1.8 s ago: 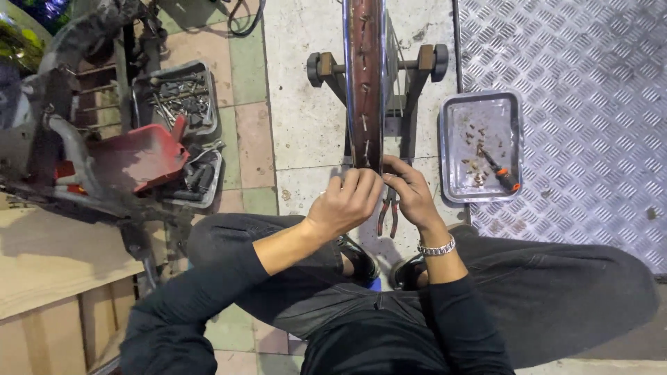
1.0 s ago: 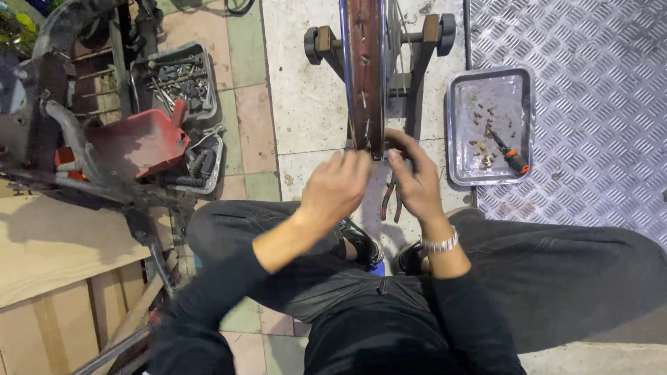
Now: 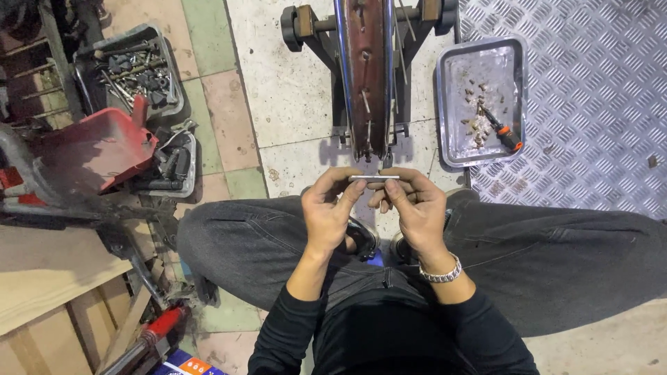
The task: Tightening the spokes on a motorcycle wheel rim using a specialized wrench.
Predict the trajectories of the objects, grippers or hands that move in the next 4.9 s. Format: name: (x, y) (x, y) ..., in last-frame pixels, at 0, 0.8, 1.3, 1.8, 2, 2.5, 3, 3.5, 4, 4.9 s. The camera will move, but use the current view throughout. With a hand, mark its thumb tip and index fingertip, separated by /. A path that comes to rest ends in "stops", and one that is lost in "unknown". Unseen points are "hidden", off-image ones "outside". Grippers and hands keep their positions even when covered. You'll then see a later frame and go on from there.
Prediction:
small silver spoke wrench: (374, 178) (365, 155) (362, 159) (361, 160) (356, 162) (361, 166) (375, 168) (331, 170) (341, 165) (388, 159)
left hand: (368, 181)/(361, 172) (361, 152)/(366, 142) (355, 160)/(359, 157) (341, 165)/(346, 160) (337, 162)/(344, 157) (343, 173)/(350, 172) (359, 173)/(351, 170) (336, 169)/(329, 155) (328, 171)/(323, 165) (368, 174)/(358, 166)
right hand: (387, 179)/(382, 170) (379, 179)/(376, 161) (371, 166)/(374, 166) (372, 166)/(374, 167) (371, 166)/(372, 168) (373, 168)/(377, 163) (380, 175)/(375, 169) (328, 168)/(326, 159) (357, 183)/(357, 177) (409, 147)/(415, 150)

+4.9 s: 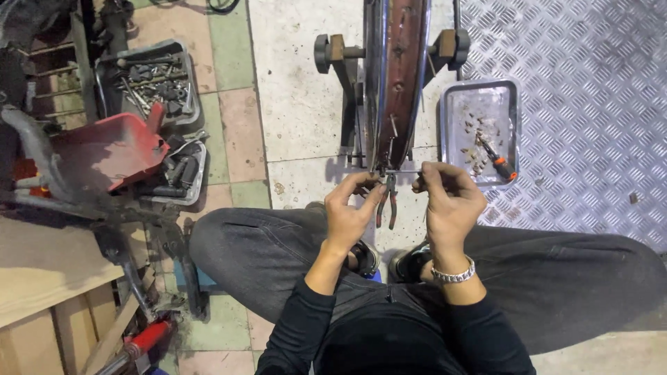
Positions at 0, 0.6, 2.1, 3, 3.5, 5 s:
small silver spoke wrench: (404, 173) (399, 179) (354, 188) (406, 176) (402, 179) (386, 186)
left hand: (384, 186)/(376, 178) (383, 180)/(380, 178) (354, 187)/(353, 175) (383, 186)/(377, 179) (382, 181)/(381, 179) (380, 199)/(374, 192)
right hand: (424, 162)/(429, 166) (419, 180)/(416, 186) (353, 188)/(352, 181) (429, 174)/(427, 177) (423, 178)/(418, 180) (386, 189)/(375, 194)

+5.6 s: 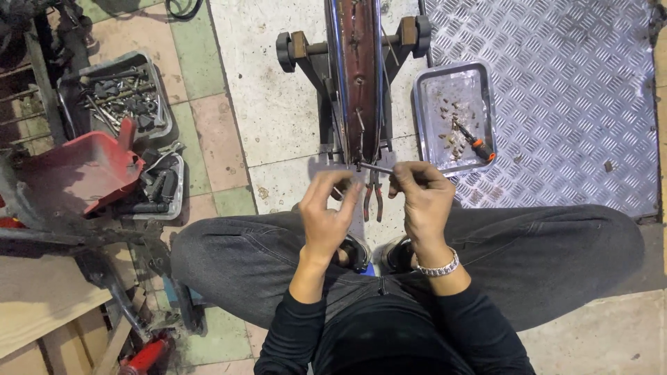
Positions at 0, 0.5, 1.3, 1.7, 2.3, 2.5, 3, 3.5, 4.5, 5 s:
small silver spoke wrench: (377, 169) (344, 180) (373, 174) (366, 174) (342, 172) (346, 180) (380, 170) (380, 173) (351, 177) (360, 181)
left hand: (362, 182)/(354, 174) (347, 182)/(348, 175) (378, 189)/(371, 187) (367, 180)/(361, 160) (329, 180)/(330, 177) (343, 188)/(341, 182) (383, 190)/(375, 183) (364, 173)/(360, 170) (350, 184)/(345, 166) (360, 189)/(357, 185)
right hand: (395, 162)/(398, 170) (366, 179)/(365, 179) (389, 179)/(385, 182) (369, 169)/(377, 166) (371, 183)/(364, 182) (361, 184)/(352, 185) (405, 172)/(403, 175) (385, 179)/(388, 170) (352, 175)/(348, 168) (373, 183)/(366, 181)

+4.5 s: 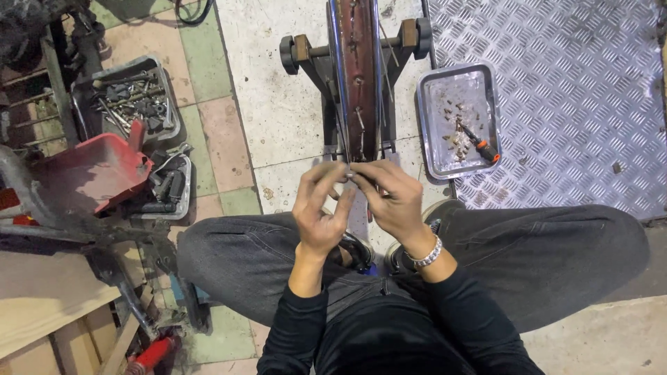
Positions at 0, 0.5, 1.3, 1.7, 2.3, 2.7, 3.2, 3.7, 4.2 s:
small silver spoke wrench: (350, 175) (361, 180) (353, 173) (354, 179) (378, 170) (350, 175) (363, 177) (381, 167) (337, 180)
left hand: (350, 181)/(344, 164) (360, 188)/(358, 184) (348, 179)/(351, 169) (351, 192)/(348, 188) (368, 183)/(357, 169) (348, 179)/(347, 174) (355, 185)/(351, 179) (362, 183)/(355, 178) (344, 180)/(337, 163)
right hand: (351, 173)/(348, 166) (373, 183)/(367, 180) (358, 171)/(355, 166) (371, 182)/(362, 182) (395, 164)/(398, 170) (350, 178)/(355, 170) (364, 181)/(355, 189) (406, 168)/(403, 165) (346, 183)/(341, 169)

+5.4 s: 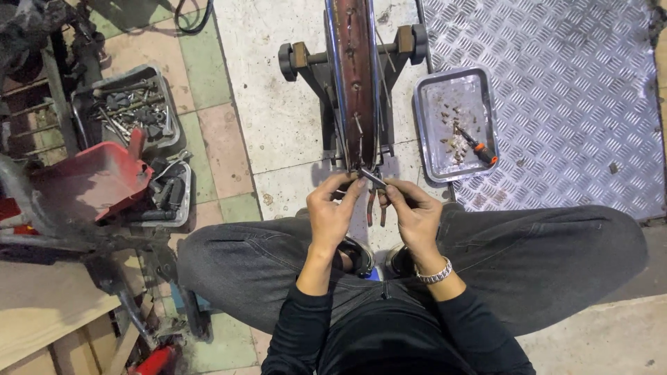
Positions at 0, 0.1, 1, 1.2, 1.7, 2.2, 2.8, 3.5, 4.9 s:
small silver spoke wrench: (374, 179) (373, 177) (338, 179) (339, 175) (373, 177) (357, 178) (351, 181) (379, 169) (343, 188)
left hand: (364, 180)/(358, 175) (362, 179)/(356, 174) (331, 182)/(333, 173) (324, 183)/(324, 178) (375, 188)/(371, 185) (362, 185)/(359, 172) (345, 195)/(343, 193) (357, 184)/(352, 182) (350, 184)/(351, 169)
right hand: (387, 186)/(386, 179) (387, 184)/(388, 177) (338, 177)/(335, 175) (360, 184)/(357, 181) (391, 180)/(387, 182) (355, 175)/(363, 174) (363, 189)/(356, 191) (402, 164)/(405, 163) (340, 183)/(344, 179)

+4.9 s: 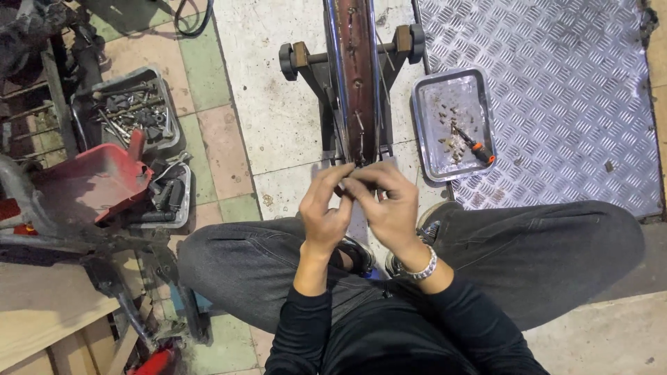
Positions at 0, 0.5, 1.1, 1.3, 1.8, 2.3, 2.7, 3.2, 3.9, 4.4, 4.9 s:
small silver spoke wrench: (345, 184) (371, 179) (349, 175) (349, 173) (381, 170) (349, 173) (376, 174) (350, 172) (379, 169) (352, 175) (376, 168)
left hand: (352, 181)/(353, 165) (374, 187)/(368, 181) (346, 178)/(349, 169) (344, 182)/(346, 177) (369, 188)/(362, 184) (342, 180)/(342, 174) (375, 184)/(368, 179) (339, 181)/(341, 173) (358, 181)/(351, 172) (350, 184)/(348, 177) (362, 180)/(353, 174)
right hand: (343, 179)/(346, 175) (377, 184)/(365, 190) (353, 174)/(349, 170) (372, 181)/(365, 183) (402, 169)/(401, 171) (373, 183)/(365, 183) (394, 177)/(390, 180) (366, 179)/(360, 178) (404, 167)/(398, 165) (369, 185)/(360, 186) (395, 161)/(392, 164)

